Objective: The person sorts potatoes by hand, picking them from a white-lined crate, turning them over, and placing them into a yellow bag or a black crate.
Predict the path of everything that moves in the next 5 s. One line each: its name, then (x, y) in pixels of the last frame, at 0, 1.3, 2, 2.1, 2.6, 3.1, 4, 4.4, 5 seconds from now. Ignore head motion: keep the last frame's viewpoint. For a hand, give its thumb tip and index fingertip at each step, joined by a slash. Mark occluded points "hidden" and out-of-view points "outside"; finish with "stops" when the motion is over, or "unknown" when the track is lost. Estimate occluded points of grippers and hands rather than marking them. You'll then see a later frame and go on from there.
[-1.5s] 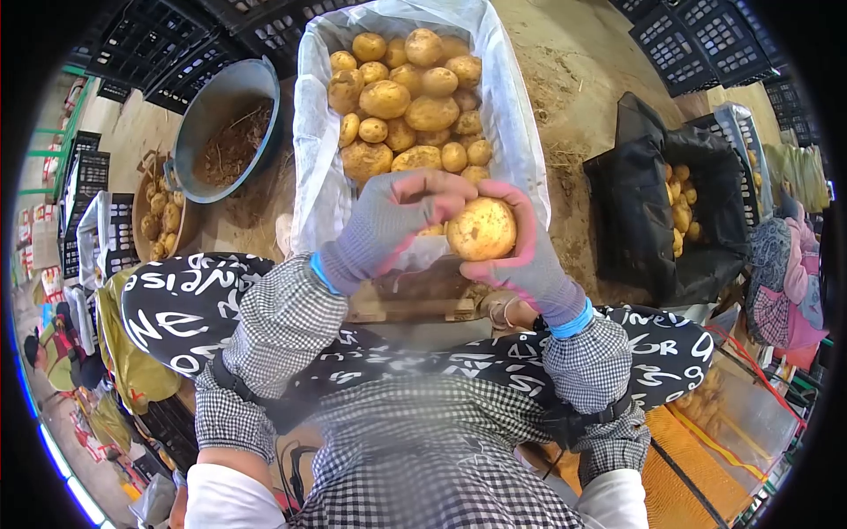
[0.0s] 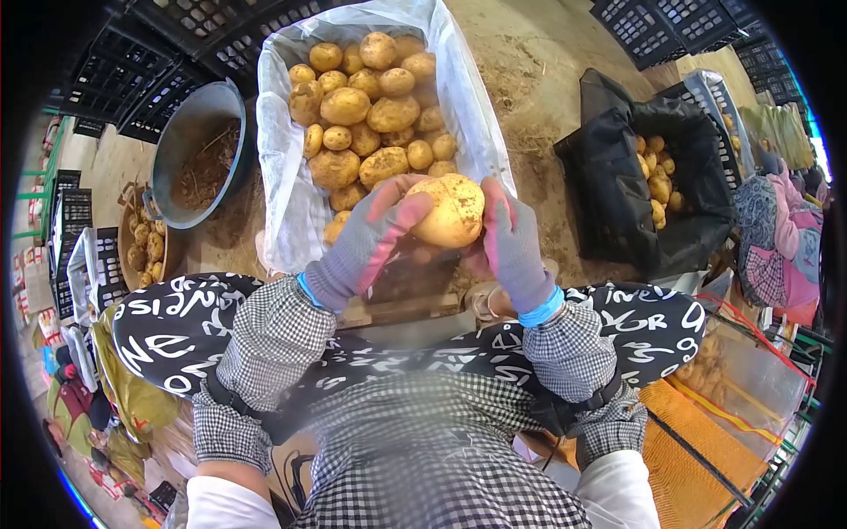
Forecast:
large yellow potato: (344, 106) (344, 106) (367, 96) (391, 105) (431, 192) (410, 198) (605, 140) hidden hidden
left hand: (429, 197)/(431, 190) (439, 197)/(437, 170) (370, 115)/(351, 80) (399, 138)/(377, 84) (452, 236)/(417, 139) (434, 224)/(408, 155) (354, 192)/(350, 177) (347, 239)/(343, 212) (394, 168)/(423, 161)
right hand: (485, 182)/(458, 206) (459, 218)/(468, 160) (599, 146)/(578, 131) (552, 149)/(529, 138) (482, 186)/(446, 183) (467, 185)/(431, 205) (647, 144)/(586, 110) unknown

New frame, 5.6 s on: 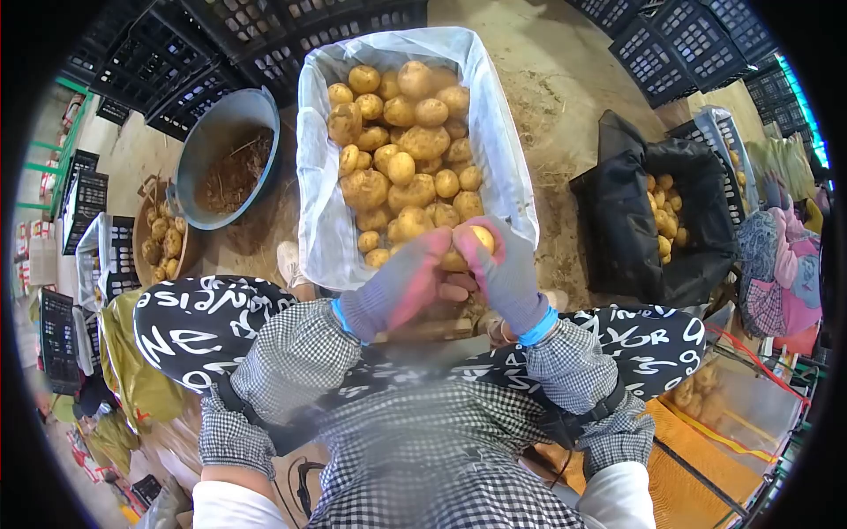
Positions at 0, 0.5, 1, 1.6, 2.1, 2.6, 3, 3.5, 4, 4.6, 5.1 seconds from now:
small yellow potato: (401, 168) (401, 168) (401, 168) (401, 168) (401, 168) (406, 164) (454, 195) (476, 230) (501, 233) hidden hidden
left hand: (447, 230)/(477, 245) (459, 240)/(470, 229) (470, 262)/(455, 205) (439, 223)/(449, 221) (466, 254)/(467, 214) (419, 177)/(400, 153) (465, 214)/(448, 168) (465, 263)/(471, 209) (475, 256)/(469, 192) (430, 304)/(435, 296) (414, 213)/(417, 198)
right hand: (459, 240)/(464, 225) (465, 237)/(458, 228) (475, 236)/(472, 202) (456, 281)/(468, 211) (470, 265)/(481, 213) (647, 209)/(632, 186) (532, 218)/(520, 201) (487, 241)/(481, 199) (528, 218)/(499, 212) (490, 282)/(481, 269) (492, 287)/(492, 273)

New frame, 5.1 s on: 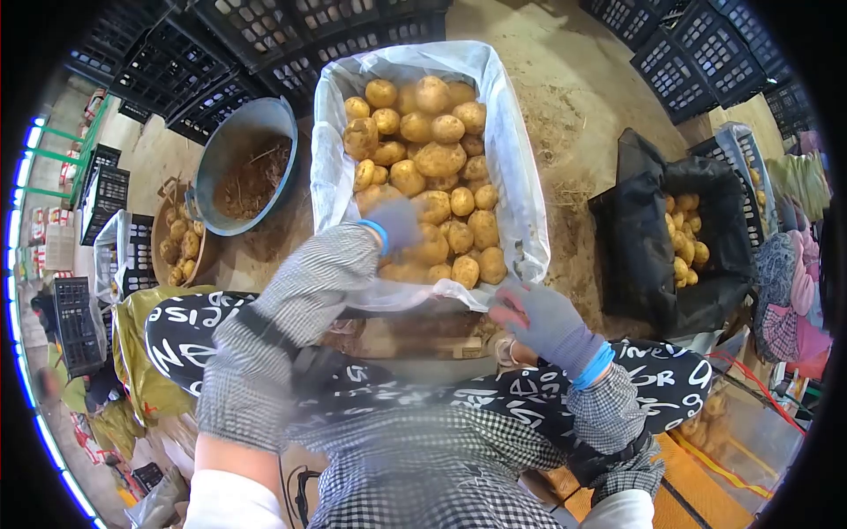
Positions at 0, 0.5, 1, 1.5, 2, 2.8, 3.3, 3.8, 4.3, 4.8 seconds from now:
large yellow potato: (426, 246) (445, 239) (469, 267) (468, 259) (470, 256) (470, 266) (477, 264) (477, 266) (461, 285) (475, 276)
left hand: (426, 234)/(430, 218) (453, 236)/(449, 235) (444, 244)/(469, 266) (435, 212)/(482, 260) (473, 285)/(452, 211) (441, 243)/(453, 217) (445, 248)/(456, 225) (442, 240)/(458, 227) (439, 231)/(438, 240) (441, 238)/(443, 237)
right hand: (497, 317)/(499, 302) (523, 275)/(539, 226) (503, 242)/(491, 222) (480, 263)/(490, 226) (483, 291)/(487, 227) (454, 317)/(492, 223) (458, 314)/(492, 224) (460, 317)/(494, 226) (461, 315)/(465, 250) (457, 323)/(491, 236)

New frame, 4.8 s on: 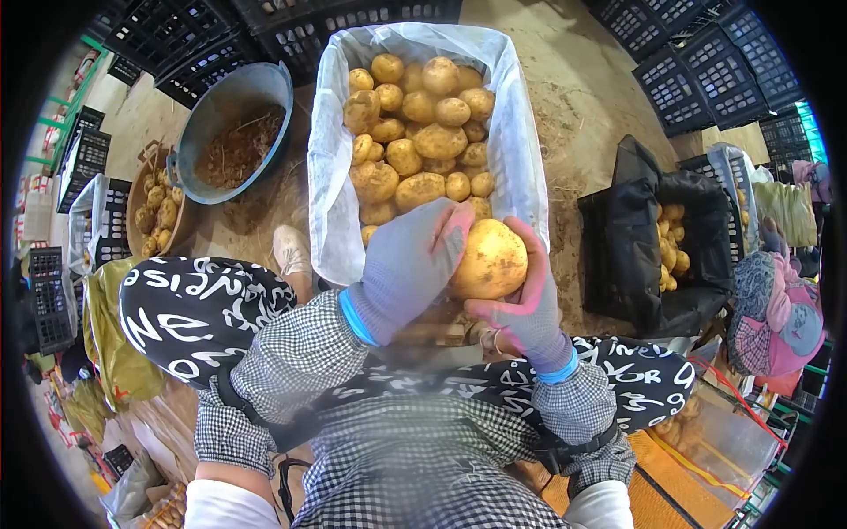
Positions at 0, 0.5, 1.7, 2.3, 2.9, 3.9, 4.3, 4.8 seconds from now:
small yellow potato: hidden hidden hidden hidden hidden (503, 246) (571, 217) (569, 272)
left hand: (464, 217)/(460, 217) (470, 232)/(460, 217) (87, 322)/(83, 321) (69, 294)/(67, 291) (310, 161)/(324, 114) (498, 220)/(490, 231) (417, 153)/(416, 132) (483, 168)/(477, 161)
right hand: (469, 308)/(506, 221) (456, 298)/(500, 230) (455, 233)/(454, 208) (461, 248)/(459, 219) (560, 220)/(553, 190) (529, 214)/(479, 232) (578, 201)/(562, 190) (583, 237)/(563, 223)

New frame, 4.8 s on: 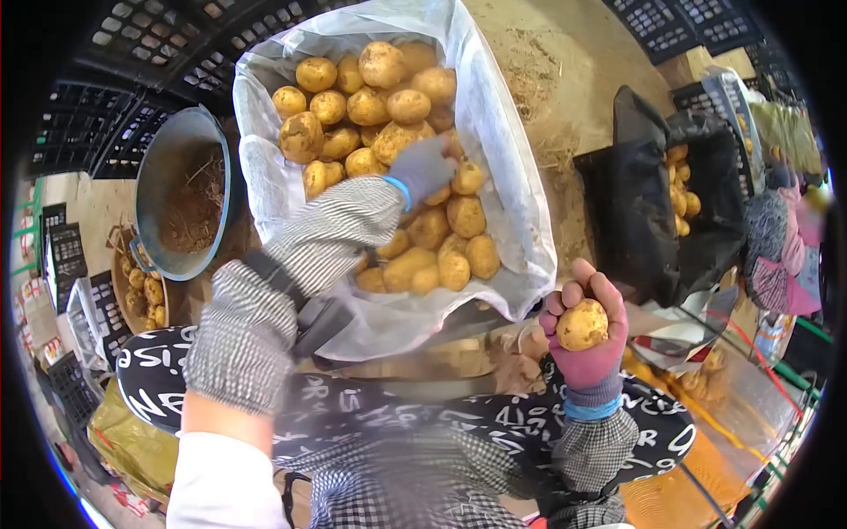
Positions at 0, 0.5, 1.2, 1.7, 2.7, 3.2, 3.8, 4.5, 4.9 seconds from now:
small yellow potato: (582, 325) (572, 332) (579, 350) (597, 355) (590, 360) (583, 337) (597, 406) hidden hidden
small yellow potato: (467, 177) (511, 212) (573, 268) (588, 255) (584, 253) (585, 233) (584, 243) hidden hidden
small yellow potato: hidden hidden hidden hidden (560, 311) (564, 294) (590, 366) hidden hidden
oblong yellow potato: (314, 179) (314, 179) (314, 179) (314, 179) (400, 253) (521, 357) (566, 431) hidden hidden
left hand: (461, 172)/(452, 160) (492, 181)/(476, 159) (365, 276)/(363, 273) (377, 269)/(372, 257) (334, 216)/(324, 186) (516, 326)/(491, 315) (530, 470)/(521, 344) (464, 236)/(474, 148) (418, 312)/(393, 256)
right hand: (598, 278)/(572, 259) (589, 297)/(567, 258) (620, 274)/(543, 253) (643, 288)/(583, 268) (653, 301)/(597, 280) (655, 305)/(597, 271) (665, 374)/(626, 363) unknown

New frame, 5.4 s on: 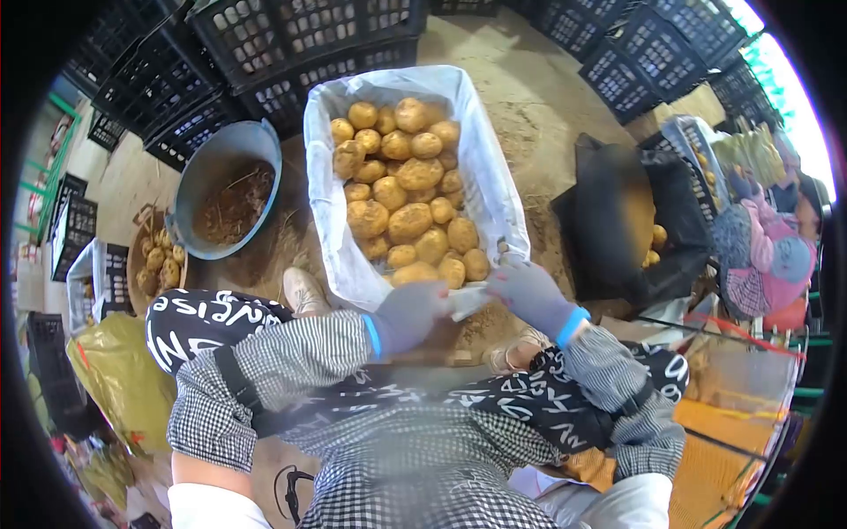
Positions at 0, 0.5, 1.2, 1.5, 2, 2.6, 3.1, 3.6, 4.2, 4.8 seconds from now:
yellow potato: hidden hidden (484, 252) (469, 259) (478, 251) (485, 284) (655, 204) hidden hidden hidden
small yellow potato: hidden hidden hidden hidden hidden hidden hidden (475, 200) (485, 256) (484, 252)
left hand: (446, 314)/(448, 306) (464, 223)/(451, 221) (493, 261)/(485, 220) (468, 245)/(471, 234) (485, 264)/(474, 221) (473, 264)/(491, 270) (438, 212)/(438, 192) (481, 223)/(480, 186) (492, 296)/(488, 232) (482, 282)/(480, 226)
right hand: (502, 298)/(491, 284) (527, 339)/(534, 325) (486, 287)/(499, 224) (482, 288)/(490, 240) (479, 281)/(499, 219) (488, 299)/(501, 250) (661, 218)/(649, 203) (560, 226)/(551, 212) (506, 253)/(496, 234) (489, 277)/(491, 224)

